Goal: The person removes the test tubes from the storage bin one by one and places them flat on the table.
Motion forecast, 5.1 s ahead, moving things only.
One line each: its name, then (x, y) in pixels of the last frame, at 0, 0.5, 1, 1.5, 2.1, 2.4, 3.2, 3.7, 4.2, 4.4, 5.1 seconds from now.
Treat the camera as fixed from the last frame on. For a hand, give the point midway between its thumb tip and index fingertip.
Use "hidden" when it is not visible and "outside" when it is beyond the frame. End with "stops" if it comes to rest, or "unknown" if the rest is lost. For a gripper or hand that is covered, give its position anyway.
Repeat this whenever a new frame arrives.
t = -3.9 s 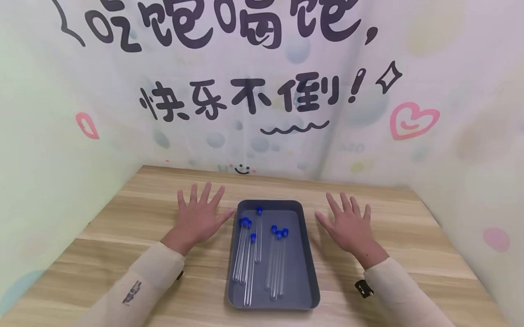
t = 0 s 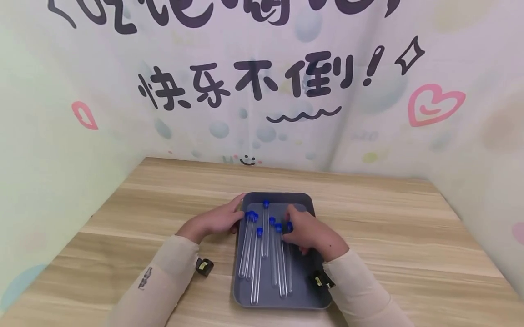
clear test tube with blue cap: (290, 258) (291, 259) (298, 257) (298, 253) (296, 245) (295, 242) (299, 228) (306, 224) (321, 222) (324, 221) (326, 225)
right hand: (282, 229) (283, 230) (285, 230) (285, 226) (284, 224) (284, 220) (292, 208) (300, 204) (316, 203) (319, 203) (319, 207)

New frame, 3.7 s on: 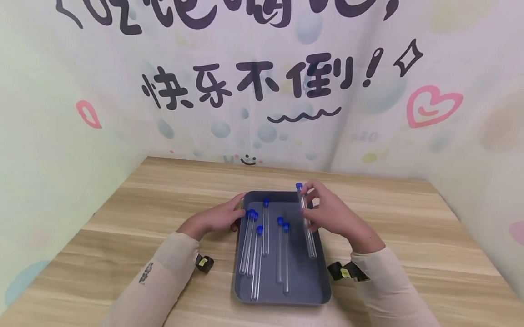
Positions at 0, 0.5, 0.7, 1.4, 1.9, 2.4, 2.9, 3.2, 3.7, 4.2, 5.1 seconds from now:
clear test tube with blue cap: (306, 222) (321, 220) (324, 219) (326, 223) (326, 228) (324, 233) (324, 234) (323, 234) stops
right hand: (301, 203) (316, 202) (319, 201) (319, 206) (320, 214) (317, 220) (317, 222) (317, 220) (317, 209) (305, 212) (269, 209)

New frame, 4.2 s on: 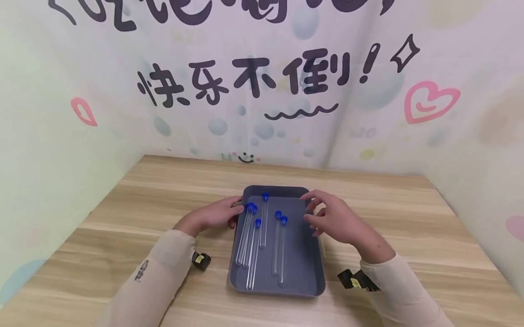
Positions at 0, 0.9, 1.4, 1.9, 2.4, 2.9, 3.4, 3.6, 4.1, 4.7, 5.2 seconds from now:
right hand: (302, 209) (266, 206) (258, 208) (260, 207) (261, 207) (258, 209) (256, 216) (255, 217) (252, 225) (248, 238) (248, 239)

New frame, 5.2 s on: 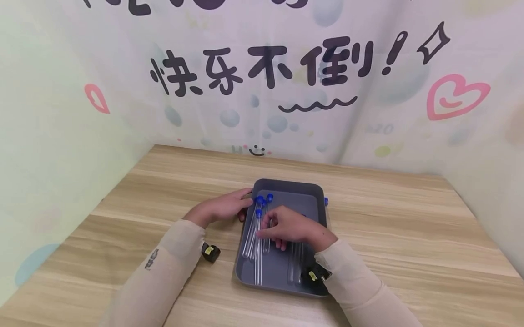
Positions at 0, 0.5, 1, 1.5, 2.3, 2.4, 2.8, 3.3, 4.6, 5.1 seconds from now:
clear test tube with blue cap: (259, 247) (263, 250) (273, 233) (271, 227) (303, 215) (309, 215) (326, 219) (337, 214) (344, 228) (342, 229)
right hand: (259, 234) (259, 236) (265, 222) (265, 214) (297, 202) (303, 202) (321, 206) (333, 202) (336, 217) (335, 217)

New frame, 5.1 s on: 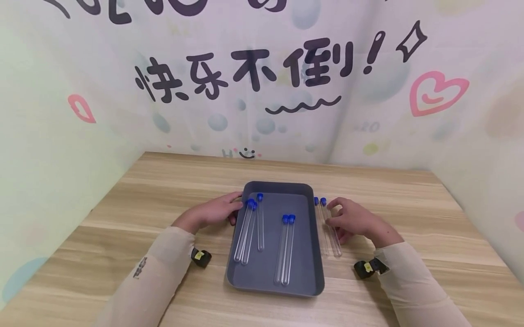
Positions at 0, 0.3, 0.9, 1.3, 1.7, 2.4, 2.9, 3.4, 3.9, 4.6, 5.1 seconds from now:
right hand: (325, 215) (325, 215) (331, 206) (321, 204) (301, 201) (267, 197) (260, 199) (260, 199) (259, 202) stops

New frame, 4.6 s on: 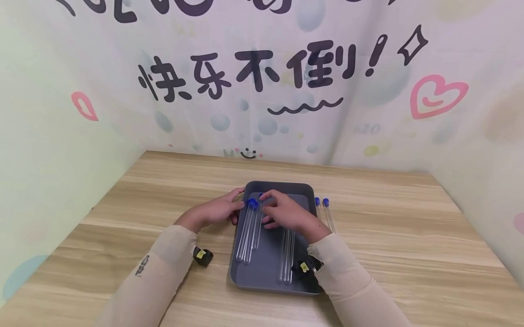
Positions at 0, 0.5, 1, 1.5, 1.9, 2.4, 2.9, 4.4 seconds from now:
clear test tube with blue cap: (258, 223) (258, 223) (258, 224) (257, 226) (256, 226) (256, 225) (260, 220) (267, 204)

